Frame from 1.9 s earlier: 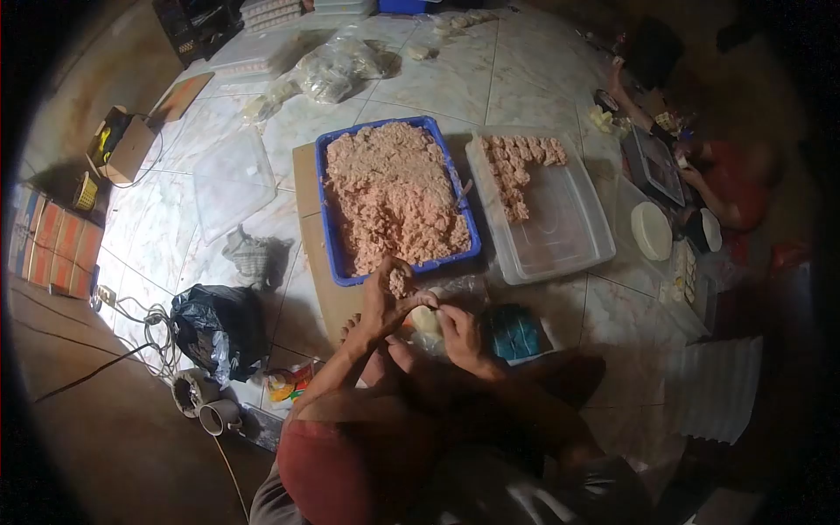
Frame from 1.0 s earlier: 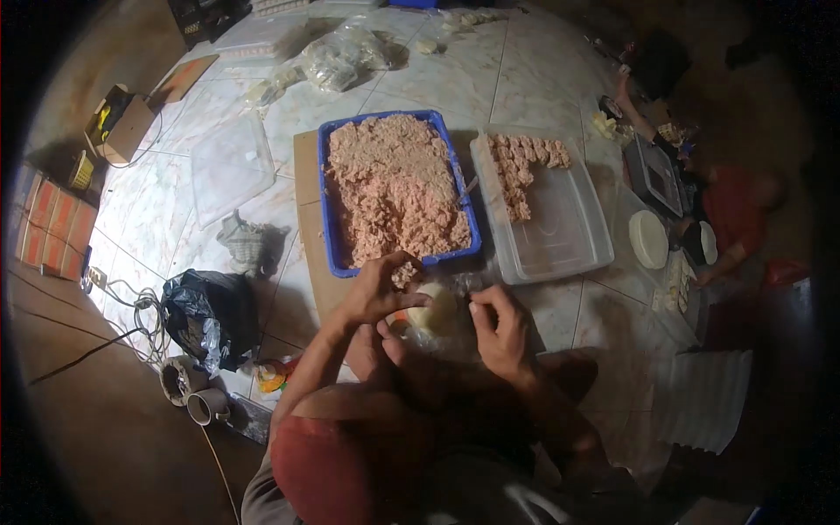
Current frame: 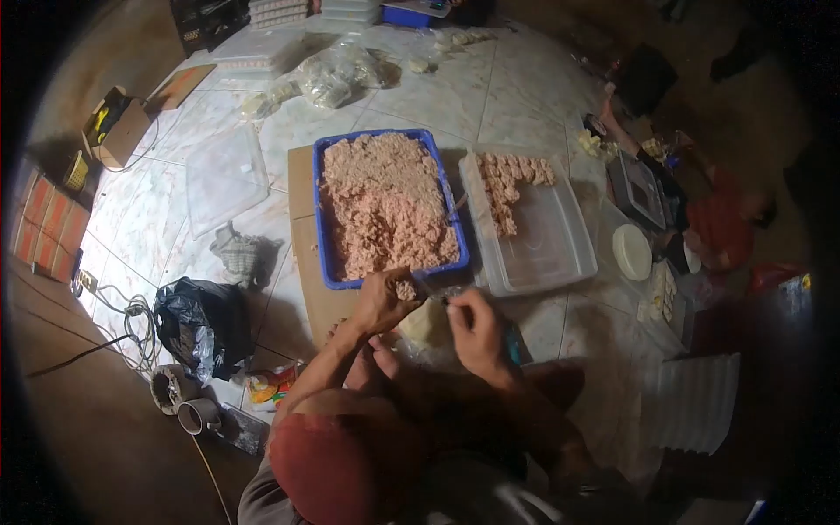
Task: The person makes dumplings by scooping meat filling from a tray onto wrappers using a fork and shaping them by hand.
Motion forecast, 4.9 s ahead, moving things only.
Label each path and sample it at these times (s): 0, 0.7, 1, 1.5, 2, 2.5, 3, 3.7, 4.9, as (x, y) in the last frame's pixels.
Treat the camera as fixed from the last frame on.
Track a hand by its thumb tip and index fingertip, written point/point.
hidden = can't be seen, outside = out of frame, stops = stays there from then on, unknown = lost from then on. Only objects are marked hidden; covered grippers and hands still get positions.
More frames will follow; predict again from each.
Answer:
metal fork: (434, 293) (428, 293) (415, 297) (402, 250) (402, 250) (402, 250) (396, 248) (462, 236) (411, 244)
meat-filled dumpling: (406, 290) (394, 287) (403, 286) (422, 301) (529, 211) (519, 207) stops
meat-filled dumpling: hidden hidden hidden hidden hidden hidden hidden (424, 314) (411, 326)
left hand: (420, 303)/(414, 285) (419, 302)/(411, 284) (414, 299)/(406, 281) (412, 298)/(417, 272) (415, 335)/(422, 322) (417, 340)/(427, 329) (421, 339)/(434, 328) (414, 328)/(415, 319) (410, 321)/(405, 310)
right hand: (455, 305)/(460, 302) (445, 310)/(448, 307) (437, 310)/(442, 306) (419, 302)/(423, 268) (524, 215)/(539, 187) (524, 216)/(530, 188) (413, 241)/(412, 238) (478, 239)/(478, 235) (422, 244)/(420, 242)

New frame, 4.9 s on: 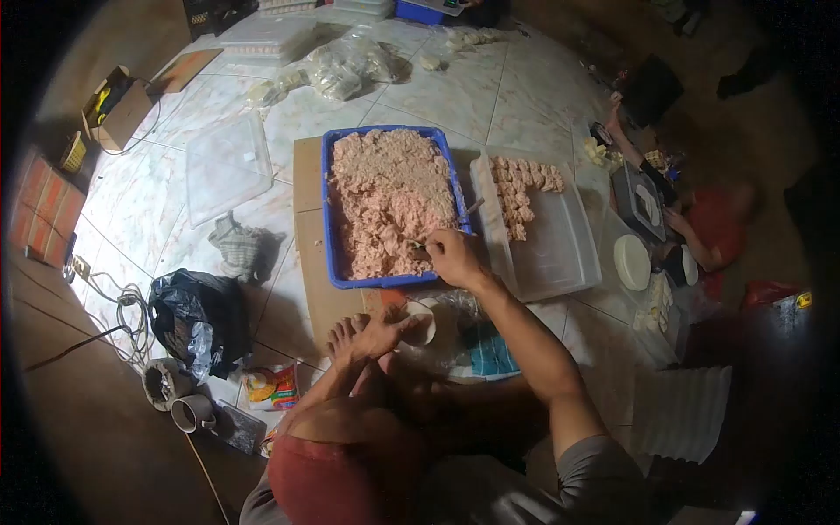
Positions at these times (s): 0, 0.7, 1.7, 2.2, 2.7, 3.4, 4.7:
metal fork: (420, 244) (404, 265) (420, 263) (420, 280) (432, 279) (420, 266) (403, 284)
meat-filled dumpling: (417, 328) (386, 269) (378, 265) (391, 284) (380, 263) (379, 264) (391, 285)
left hand: (417, 324)/(411, 312) (344, 241)/(396, 236) (322, 234)/(378, 227) (365, 251)/(397, 258) (386, 260)/(388, 244) (384, 260)/(382, 235) (339, 244)/(405, 250)
right hand: (434, 246)/(432, 244) (425, 289)/(422, 288) (450, 277)/(445, 268) (447, 298)/(444, 290) (443, 290)/(442, 285) (437, 280)/(435, 273) (431, 291)/(425, 283)

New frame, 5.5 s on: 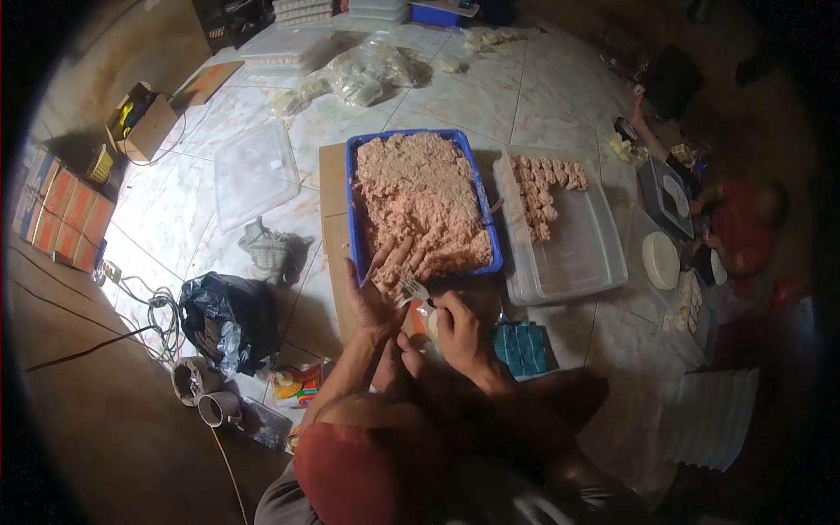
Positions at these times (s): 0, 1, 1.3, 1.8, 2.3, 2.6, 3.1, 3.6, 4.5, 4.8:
metal fork: (420, 293) (420, 291) (418, 304) (434, 303) (424, 297) (432, 297) (430, 318) (462, 276) (451, 322) (464, 306)
meat-filled dumpling: (391, 280) (406, 284) (406, 282) (401, 289) (403, 293) (404, 292) (412, 295) (427, 318) (423, 297) (409, 293)
left hand: (343, 255)/(394, 235) (355, 255)/(409, 247) (357, 252)/(401, 254) (368, 255)/(417, 261) (358, 267)/(410, 274) (360, 266)/(419, 268) (372, 266)/(417, 273) (437, 318)/(444, 287) (449, 296)/(431, 279) (436, 311)/(420, 282)
right hand: (440, 305)/(440, 300) (450, 300)/(445, 288) (443, 312)/(439, 308) (455, 309)/(452, 307) (442, 318)/(443, 297) (456, 316)/(448, 300) (441, 328)/(443, 318) (447, 300)/(449, 287) (456, 330)/(450, 334) (474, 321)/(469, 330)

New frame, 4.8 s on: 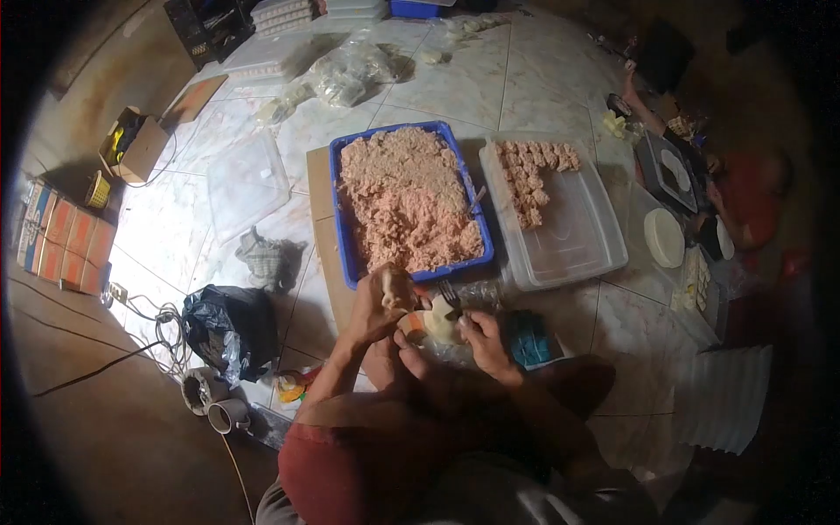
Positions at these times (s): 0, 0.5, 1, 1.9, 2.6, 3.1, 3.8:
metal fork: (453, 301) (455, 305) (452, 307) (443, 305) (469, 265) (445, 296) (434, 297)
meat-filled dumpling: (394, 291) (394, 290) (402, 288) (413, 287) (388, 297) (395, 292) (405, 291)
left hand: (422, 308)/(404, 279) (424, 291)/(403, 269) (428, 300)/(402, 270) (425, 306)/(423, 283) (417, 314)/(401, 298) (413, 295)/(404, 284) (426, 292)/(413, 278)
right hand: (463, 315)/(460, 324) (463, 318)/(458, 315) (455, 320)/(452, 315) (456, 313)/(454, 309) (480, 270)/(472, 267) (451, 301)/(450, 296) (444, 307)/(447, 304)

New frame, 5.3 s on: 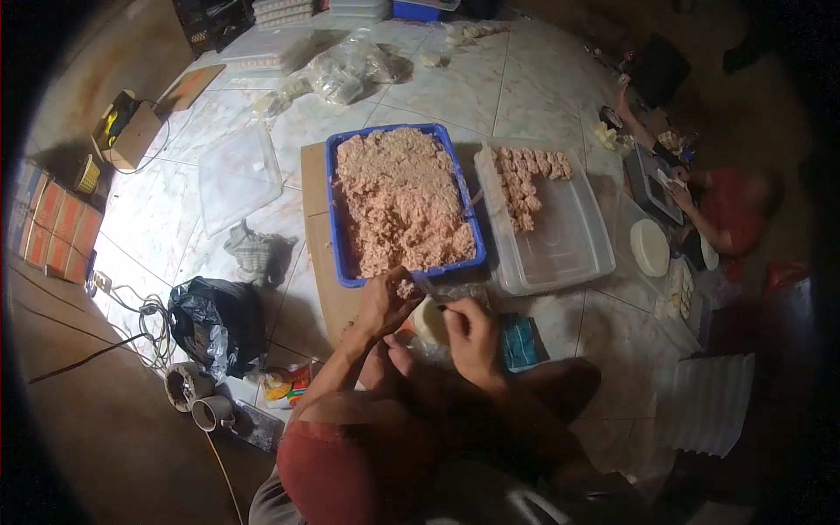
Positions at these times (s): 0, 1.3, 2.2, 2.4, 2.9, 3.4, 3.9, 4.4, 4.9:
metal fork: (430, 293) (424, 241) (424, 241) (419, 245) (433, 239) (468, 249) (450, 251) (441, 232) (408, 288)
meat-filled dumpling: (407, 289) (543, 221) stops
meat-filled dumpling: hidden hidden hidden hidden (419, 317) (425, 347) (418, 346) (393, 258) (378, 269)
left hand: (420, 297)/(410, 283) (442, 342)/(450, 315) (437, 319)/(430, 313) (417, 314)/(413, 310) (420, 314)/(406, 274) (430, 341)/(434, 319) (426, 335)/(427, 324) (348, 245)/(393, 242) (326, 247)/(390, 233)
right hand: (449, 311)/(451, 305) (543, 223)/(560, 195) (462, 234)/(458, 230) (439, 234)/(434, 231) (449, 243)/(447, 236) (489, 254)/(490, 250) (460, 246)/(457, 248) (445, 238)/(444, 226) (418, 294)/(413, 279)

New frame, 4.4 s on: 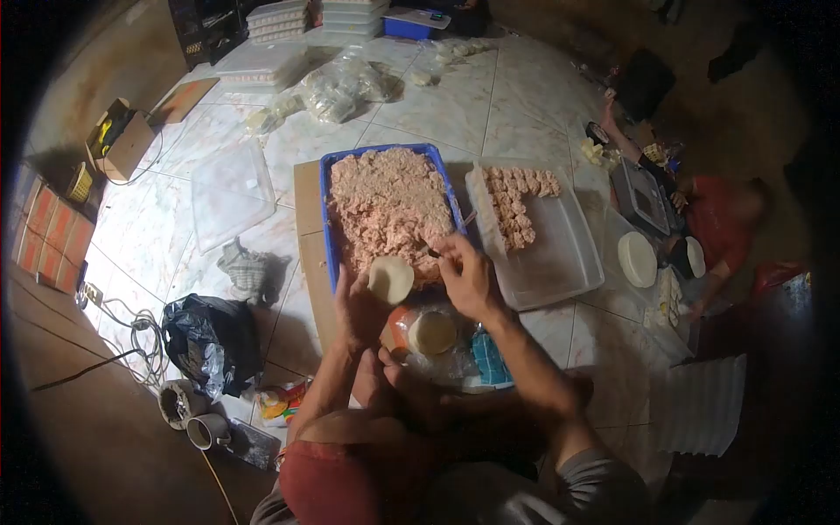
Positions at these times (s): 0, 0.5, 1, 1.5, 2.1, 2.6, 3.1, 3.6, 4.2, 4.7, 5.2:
metal fork: (434, 252) (403, 306) (399, 299) (401, 325) (408, 299) (415, 279) (413, 304) (412, 323) (439, 295) (435, 320) (430, 326)
meat-filled dumpling: (390, 278) (376, 289) (366, 298) (392, 308) (380, 331) (384, 337) (401, 319) (396, 318) (402, 320) (399, 304) (390, 311)
left hand: (346, 265)/(389, 262) (325, 267)/(386, 253) (313, 283)/(363, 258) (337, 279)/(396, 284) (346, 293)/(396, 302) (354, 302)/(400, 315) (354, 277)/(415, 291) (360, 283)/(405, 288) (427, 327)/(429, 310) (432, 317)/(407, 290) (426, 329)/(409, 305)
right hand: (441, 258)/(439, 246) (415, 313)/(409, 298) (428, 324)/(423, 319) (428, 332)/(422, 329) (441, 299)/(433, 294) (434, 268)/(429, 268) (446, 302)/(438, 300) (437, 333)/(435, 328) (449, 300)/(441, 298) (450, 325)/(446, 312) (447, 332)/(447, 329)

